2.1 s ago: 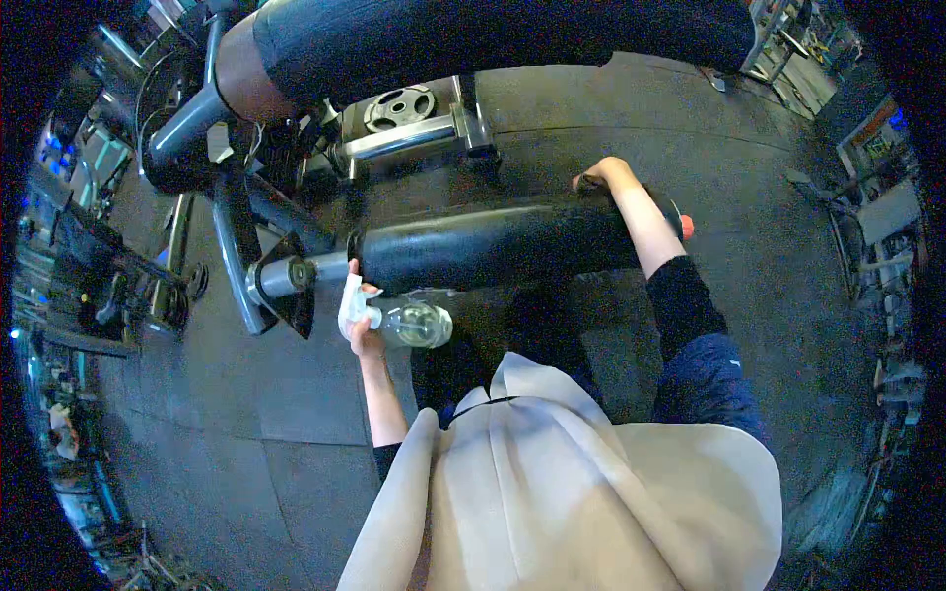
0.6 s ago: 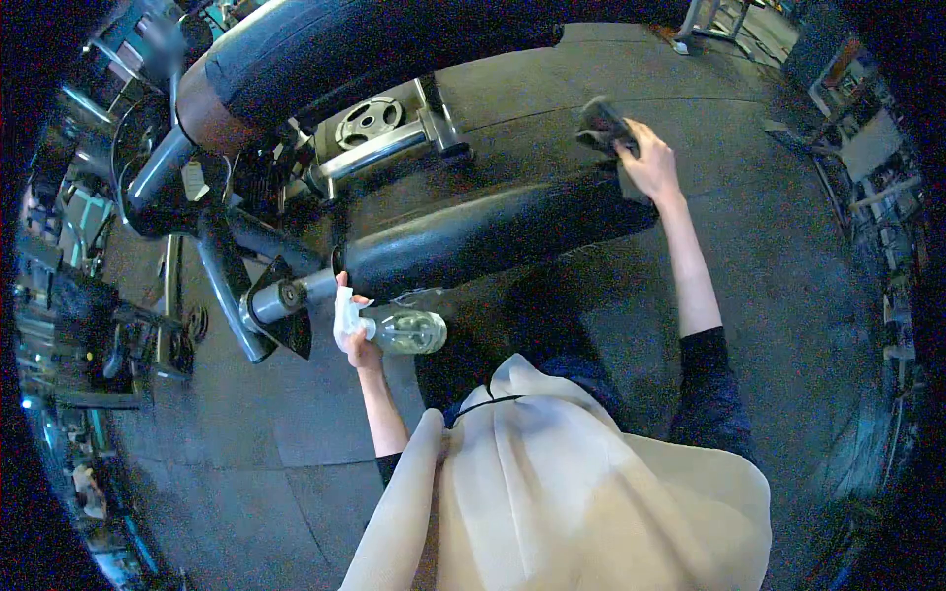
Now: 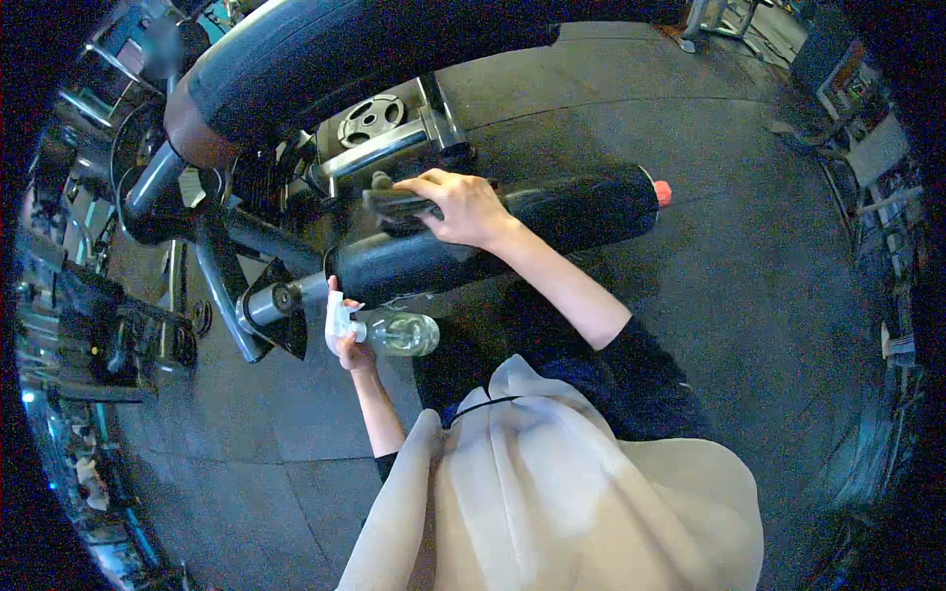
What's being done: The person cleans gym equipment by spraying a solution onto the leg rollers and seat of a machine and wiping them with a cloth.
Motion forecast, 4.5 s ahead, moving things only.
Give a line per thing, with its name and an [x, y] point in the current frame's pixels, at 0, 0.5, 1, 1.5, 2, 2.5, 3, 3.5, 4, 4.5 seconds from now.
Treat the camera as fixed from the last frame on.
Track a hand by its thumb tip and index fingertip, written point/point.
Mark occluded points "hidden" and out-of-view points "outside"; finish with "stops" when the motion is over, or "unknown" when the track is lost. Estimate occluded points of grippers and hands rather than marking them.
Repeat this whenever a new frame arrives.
dark gray cleaning cloth: [399, 205] [608, 133] [389, 202] [525, 149] [443, 199] [379, 206] [585, 136] [353, 229] [578, 135] [404, 204]
right hand: [422, 213]/[403, 187] [621, 146]/[619, 111] [413, 210]/[395, 174] [555, 156]/[534, 122] [467, 206]/[441, 172] [422, 208]/[394, 172] [599, 152]/[599, 109] [375, 236]/[346, 198] [588, 153]/[583, 106] [432, 211]/[395, 172]

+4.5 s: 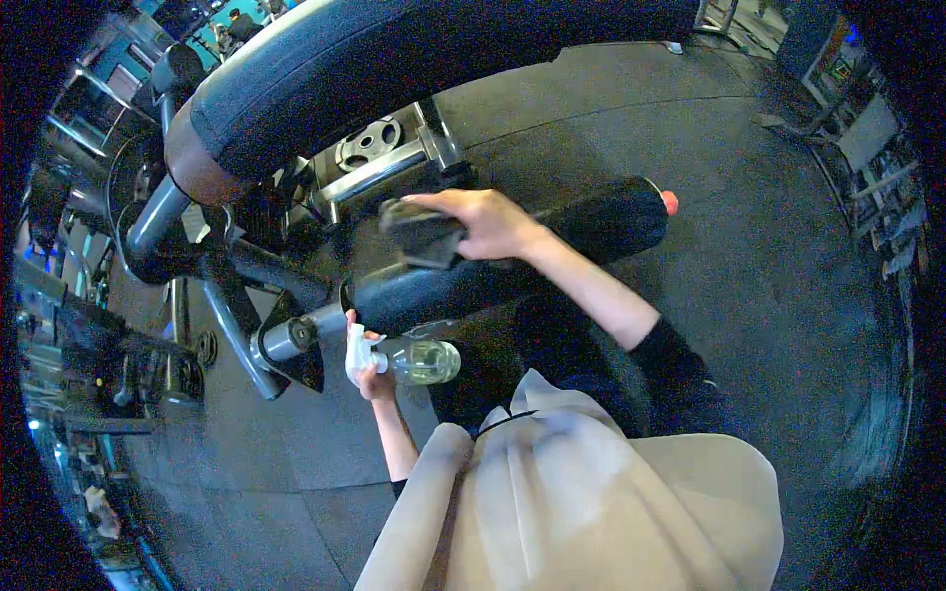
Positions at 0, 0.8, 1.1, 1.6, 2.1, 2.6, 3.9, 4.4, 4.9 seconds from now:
dark gray cleaning cloth: [423, 233] [623, 159] [479, 222] [351, 311] [631, 213] [405, 307] [388, 308] [522, 298] [658, 279]
left hand: [372, 367]/[346, 319] [376, 368]/[355, 320] [375, 368]/[351, 320] [366, 373]/[352, 338] [377, 367]/[358, 319] [371, 363]/[348, 314] [374, 373]/[362, 319] [377, 365]/[349, 317] [377, 369]/[353, 317]
right hand: [451, 239]/[412, 201] [636, 181]/[636, 132] [508, 232]/[474, 200] [375, 320]/[343, 311] [642, 235]/[649, 210] [451, 313]/[418, 322] [421, 335]/[403, 312] [531, 293]/[527, 288] [625, 263]/[637, 247]

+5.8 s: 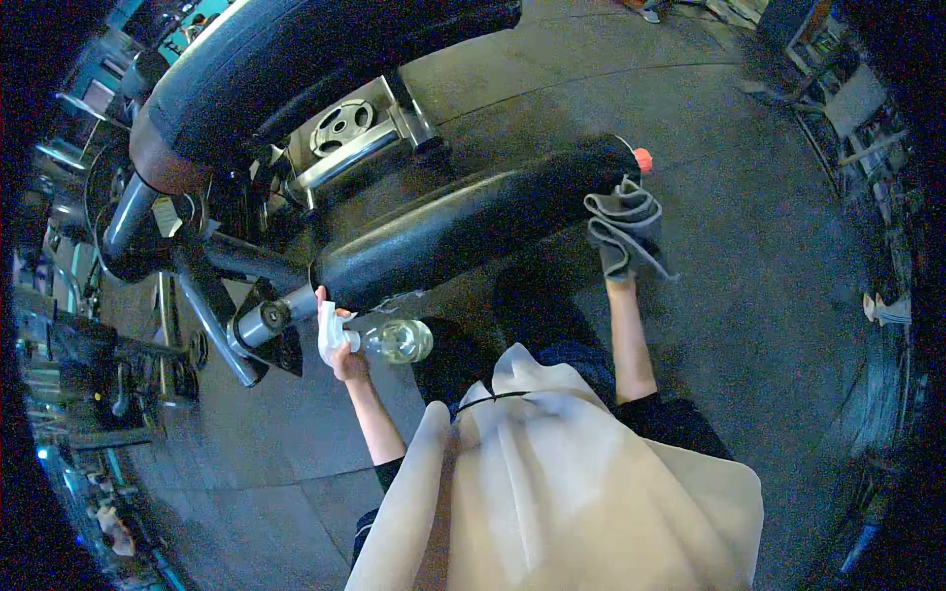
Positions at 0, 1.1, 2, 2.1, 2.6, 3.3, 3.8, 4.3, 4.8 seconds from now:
dark gray cleaning cloth: [625, 229] [484, 298] [597, 236] [533, 266] [457, 289] [449, 318] [550, 259] [482, 288] [625, 219]
right hand: [607, 214]/[617, 197] [489, 262]/[484, 254] [594, 218]/[598, 204] [541, 233]/[542, 220] [474, 240]/[460, 231] [447, 276]/[435, 272] [568, 221]/[561, 210] [488, 241]/[483, 232] [612, 191]/[622, 177]

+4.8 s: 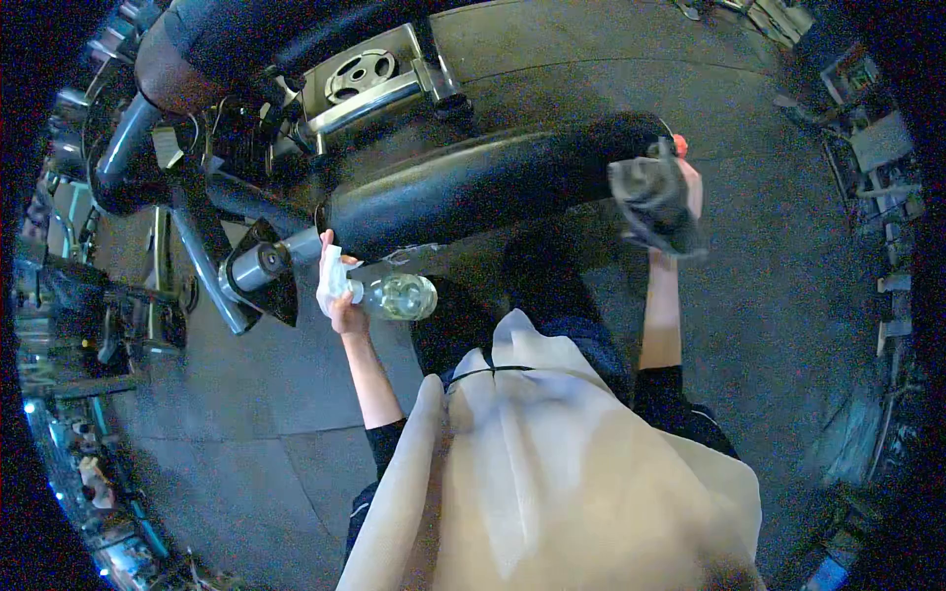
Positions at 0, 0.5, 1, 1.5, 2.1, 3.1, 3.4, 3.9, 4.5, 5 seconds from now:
clear spray bottle with white trigger: [384, 294] [374, 294] [384, 295] [378, 295] [395, 295] [364, 329] [358, 352] [357, 359] [353, 343] [281, 304]
dark gray cleaning cloth: [653, 201] [431, 293] [661, 207] [446, 285] [657, 211] [635, 221] [581, 186] [553, 207] [507, 242] [362, 128]
left hand: [349, 294]/[332, 241] [349, 293]/[332, 242] [349, 297]/[330, 243] [350, 294]/[328, 240] [356, 295]/[331, 239] [336, 332]/[328, 286] [336, 354]/[324, 320] [343, 357]/[332, 334] [349, 325]/[340, 315] [235, 255]/[235, 260]
right hand: [644, 171]/[657, 159] [433, 244]/[420, 239] [650, 178]/[659, 165] [450, 235]/[439, 228] [660, 183]/[667, 171] [622, 201]/[630, 197] [593, 171]/[571, 164] [397, 216]/[376, 220] [516, 238]/[480, 237] [352, 156]/[356, 148]

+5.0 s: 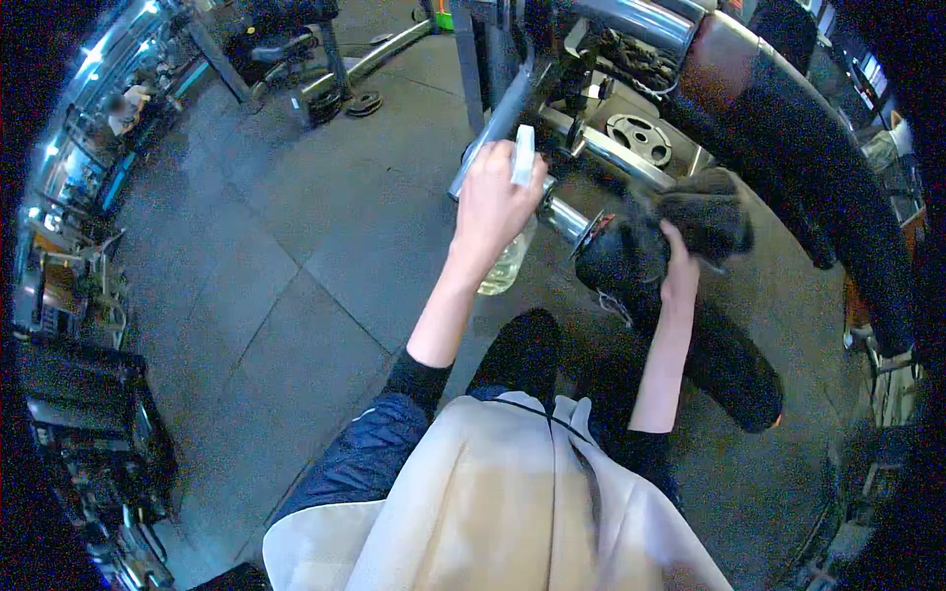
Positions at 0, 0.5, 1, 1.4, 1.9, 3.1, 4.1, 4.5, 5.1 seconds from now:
clear spray bottle with white trigger: [507, 244] [516, 211] [514, 223] [492, 213] [488, 231] [488, 238] [487, 240] [491, 229] [493, 232]
dark gray cleaning cloth: [692, 217] [681, 227] [681, 224] [684, 218] [512, 93] [535, 123] [502, 154] [571, 92] [564, 74]
left hand: [534, 158]/[519, 158] [535, 127]/[520, 144] [536, 142]/[517, 156] [501, 160]/[500, 151] [498, 195]/[510, 166] [496, 193]/[505, 169] [480, 199]/[490, 191] [497, 193]/[507, 169] [498, 194]/[504, 169]
right hand: [667, 224]/[666, 219] [697, 225]/[680, 211] [723, 235]/[702, 210] [687, 221]/[686, 209] [529, 119]/[545, 81] [540, 135]/[548, 114] [532, 131]/[525, 120] [597, 80]/[583, 67] [569, 84]/[589, 64]

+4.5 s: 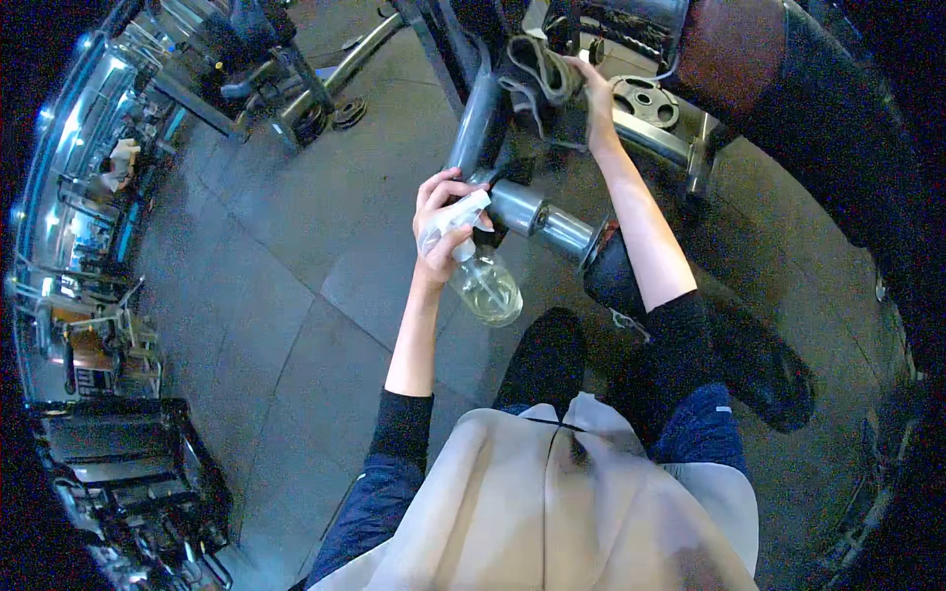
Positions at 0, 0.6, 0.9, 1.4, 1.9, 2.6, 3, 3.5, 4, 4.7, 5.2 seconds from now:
dark gray cleaning cloth: [542, 89] [530, 70] [487, 133] [548, 91] [507, 150] [480, 184] [548, 87] [492, 170] [520, 108] [540, 86] [508, 158]
left hand: [473, 236]/[484, 198] [475, 235]/[482, 198] [468, 233]/[479, 205] [477, 238]/[481, 196] [472, 236]/[478, 200] [453, 230]/[465, 207] [476, 239]/[482, 198] [461, 237]/[471, 209] [476, 238]/[483, 204] [476, 238]/[480, 197] [471, 234]/[484, 216]
right hand: [569, 70]/[550, 57] [538, 81]/[556, 54] [515, 129]/[510, 111] [575, 79]/[561, 64] [538, 100]/[516, 99] [501, 153]/[490, 137] [581, 73]/[568, 50] [509, 138]/[494, 127] [551, 90]/[532, 76] [571, 69]/[557, 57] [524, 111]/[502, 112]

